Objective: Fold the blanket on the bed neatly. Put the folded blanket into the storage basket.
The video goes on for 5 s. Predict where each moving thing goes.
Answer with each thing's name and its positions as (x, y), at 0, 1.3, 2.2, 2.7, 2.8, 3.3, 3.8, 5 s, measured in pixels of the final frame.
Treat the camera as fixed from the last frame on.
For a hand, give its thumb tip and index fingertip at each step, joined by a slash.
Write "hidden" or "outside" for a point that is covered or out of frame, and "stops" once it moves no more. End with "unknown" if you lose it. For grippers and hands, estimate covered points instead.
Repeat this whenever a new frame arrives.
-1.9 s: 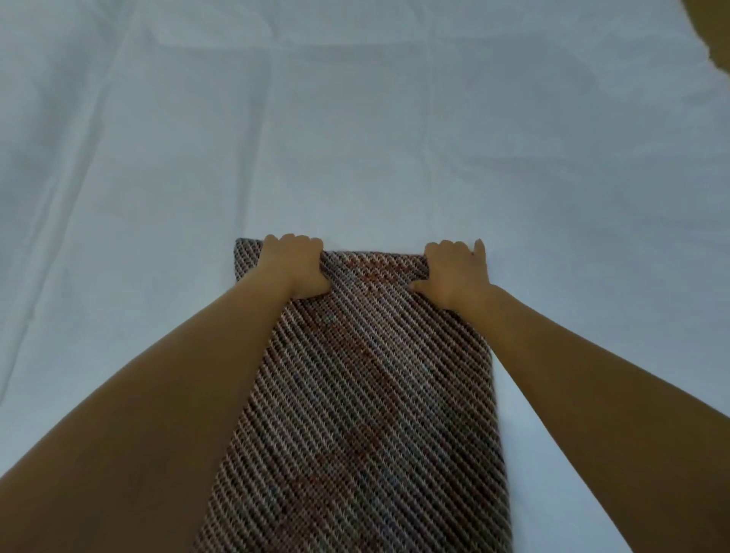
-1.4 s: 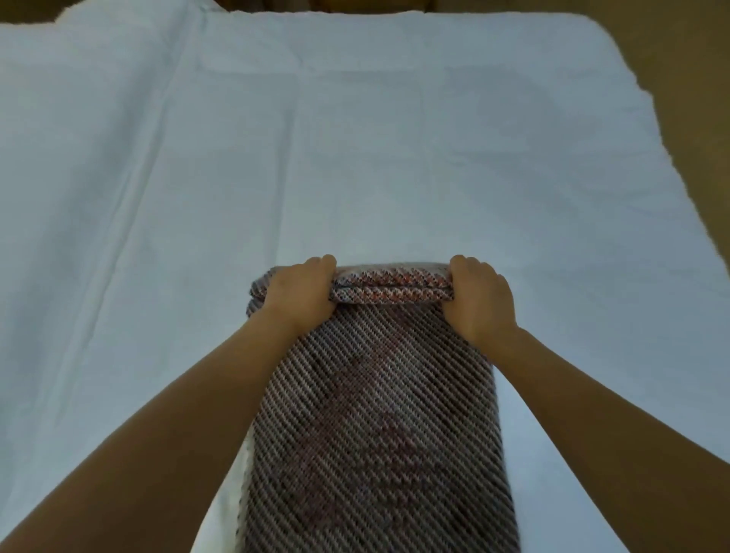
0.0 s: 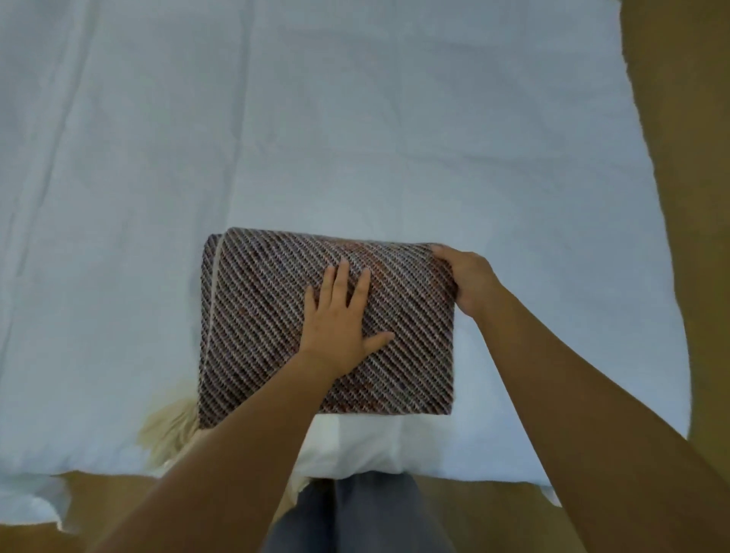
brown diagonally striped knit blanket with tassels: (328, 323) (337, 311) (342, 315) (338, 320) (339, 318) (342, 312) (340, 321) outside
left hand: (394, 327)/(362, 261) (339, 290)/(320, 248) (287, 293)/(268, 260) (294, 353)/(270, 312) (286, 375)/(263, 338) (288, 391)/(244, 344) (273, 366)/(248, 312) outside
right hand: (427, 248)/(428, 255) (359, 286)/(368, 248) (368, 282)/(384, 244) (282, 336)/(293, 297) (281, 365)/(285, 327) (403, 367)/(414, 334) (405, 303)/(444, 280) outside

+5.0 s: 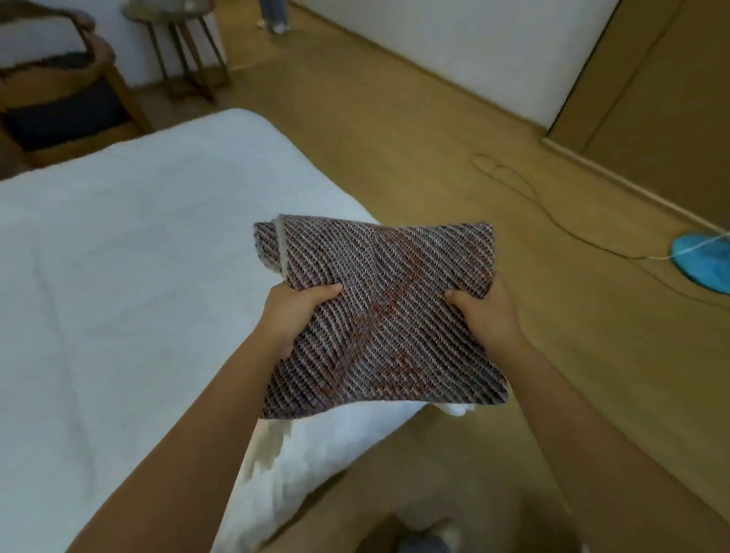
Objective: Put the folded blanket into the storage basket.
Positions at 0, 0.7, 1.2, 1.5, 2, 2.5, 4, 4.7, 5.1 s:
brown diagonally striped knit blanket with tassels: (383, 314) outside outside outside outside hidden hidden hidden hidden
left hand: (343, 283)/(324, 275) outside outside outside outside unknown
right hand: (446, 288)/(466, 268) outside outside outside unknown

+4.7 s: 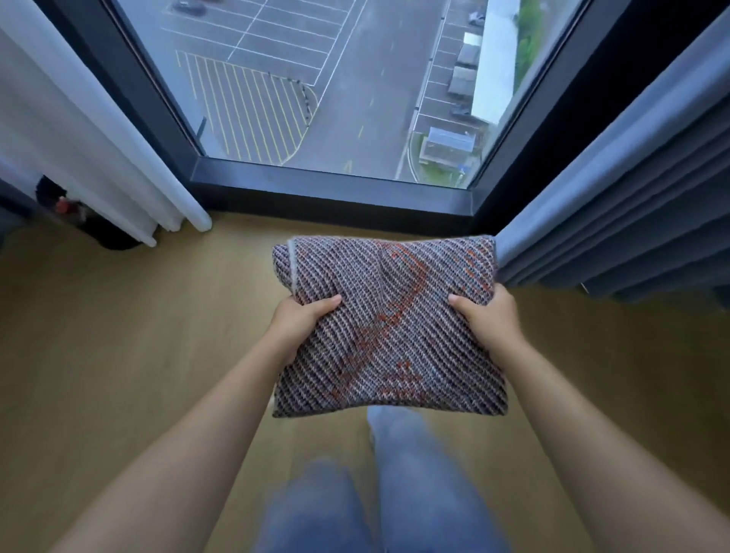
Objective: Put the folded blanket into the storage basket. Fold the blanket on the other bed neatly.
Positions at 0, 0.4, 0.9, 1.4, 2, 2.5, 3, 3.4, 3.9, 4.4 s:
brown diagonally striped knit blanket with tassels: (391, 324) (400, 239) (362, 278) (349, 293) (347, 296) (348, 291) (364, 273) (364, 273) hidden hidden
left hand: (344, 295)/(329, 291) (366, 230)/(352, 233) (336, 274)/(328, 275) (323, 294)/(306, 298) (338, 322)/(323, 286) (346, 315)/(330, 283) (388, 279)/(370, 237) (527, 356)/(551, 297) outside unknown
right hand: (448, 292)/(465, 281) (432, 214)/(445, 209) (387, 265)/(394, 258) (377, 281)/(387, 273) (369, 317)/(364, 279) (372, 309)/(366, 282) (391, 285)/(408, 259) (539, 381)/(585, 365) unknown

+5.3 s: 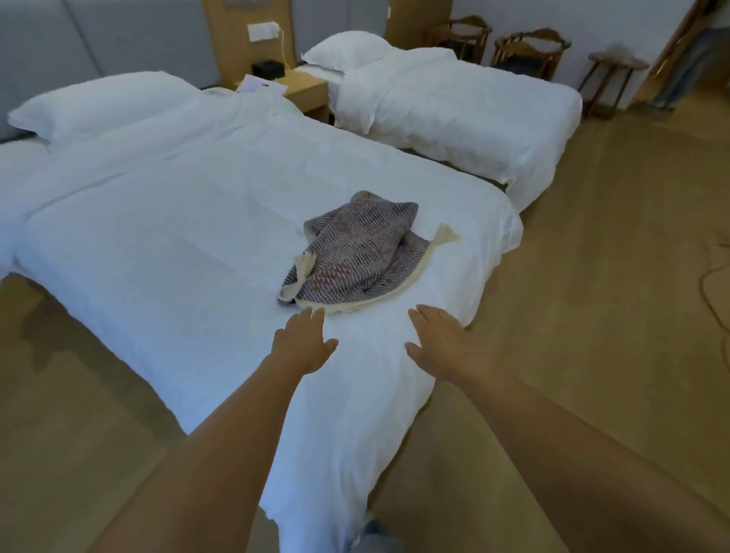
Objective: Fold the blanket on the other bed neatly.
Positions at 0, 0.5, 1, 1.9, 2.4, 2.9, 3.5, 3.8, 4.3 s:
cream geometric patterned blanket with tassels: (358, 253) (358, 253) (361, 249) (382, 208) (397, 154) (414, 160) (417, 158) (415, 164) (412, 168)
left hand: (337, 336)/(319, 303) (352, 301)/(328, 294) (360, 300)/(344, 305) (415, 141)/(397, 139) (439, 81)/(428, 78) (436, 137)/(427, 141) (431, 180)/(420, 185) (427, 210)/(410, 203) (397, 207)/(395, 206)
right hand: (404, 337)/(411, 302) (386, 294)/(389, 289) (370, 297)/(367, 296) (420, 153)/(424, 152) (444, 86)/(444, 94) (441, 130)/(438, 133) (437, 168)/(436, 172) (433, 198)/(418, 190) (413, 204)/(408, 203)

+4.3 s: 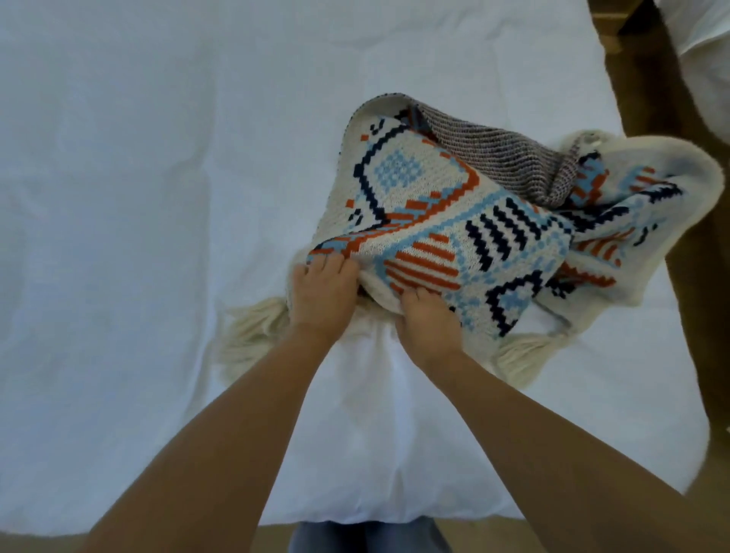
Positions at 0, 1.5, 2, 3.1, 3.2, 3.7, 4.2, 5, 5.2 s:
cream geometric patterned blanket with tassels: (496, 234) (482, 193) (383, 218) (230, 369) (235, 349) (319, 269) (314, 246) (289, 213) (279, 221)
left hand: (345, 287)/(345, 279) (321, 187)/(329, 202) outside/(34, 109) (16, 406)/(39, 380) (21, 368)/(49, 353) (218, 175)/(204, 173) (192, 124)/(199, 125) (118, 147)/(108, 162) (107, 158)/(87, 166)
right hand: (397, 305)/(403, 290) (353, 250)/(404, 188) (189, 224)/(201, 183) (71, 469)/(74, 477) (80, 416)/(91, 420) (238, 159)/(238, 169) (249, 133)/(250, 131) (132, 199)/(155, 176) (147, 201)/(166, 182)

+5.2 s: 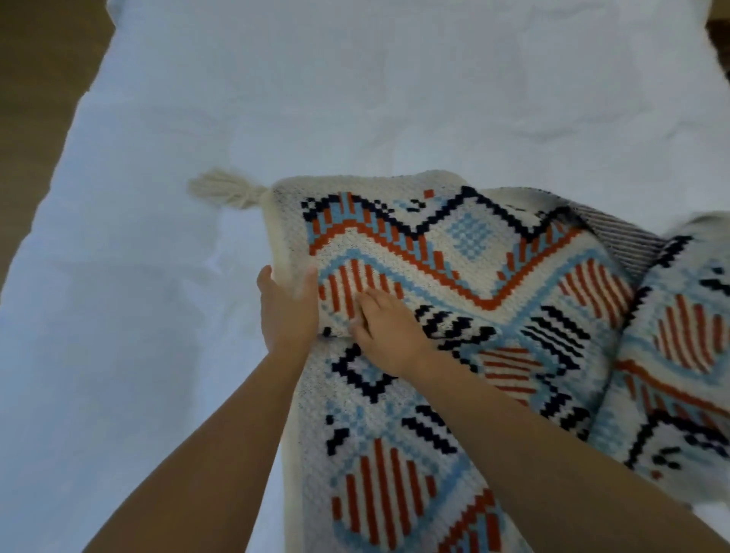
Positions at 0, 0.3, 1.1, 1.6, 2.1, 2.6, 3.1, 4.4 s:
cream geometric patterned blanket with tassels: (530, 365) (537, 385) (533, 462) (584, 483) (606, 434) outside outside (650, 397)
left hand: (312, 267)/(270, 265) (353, 371)/(287, 344) outside outside/(527, 550) (722, 522)/(715, 528) outside outside outside/(675, 286)
right hand: (349, 317)/(356, 287) (381, 398)/(385, 352) outside outside (727, 442)/(707, 437) outside outside outside/(722, 265)

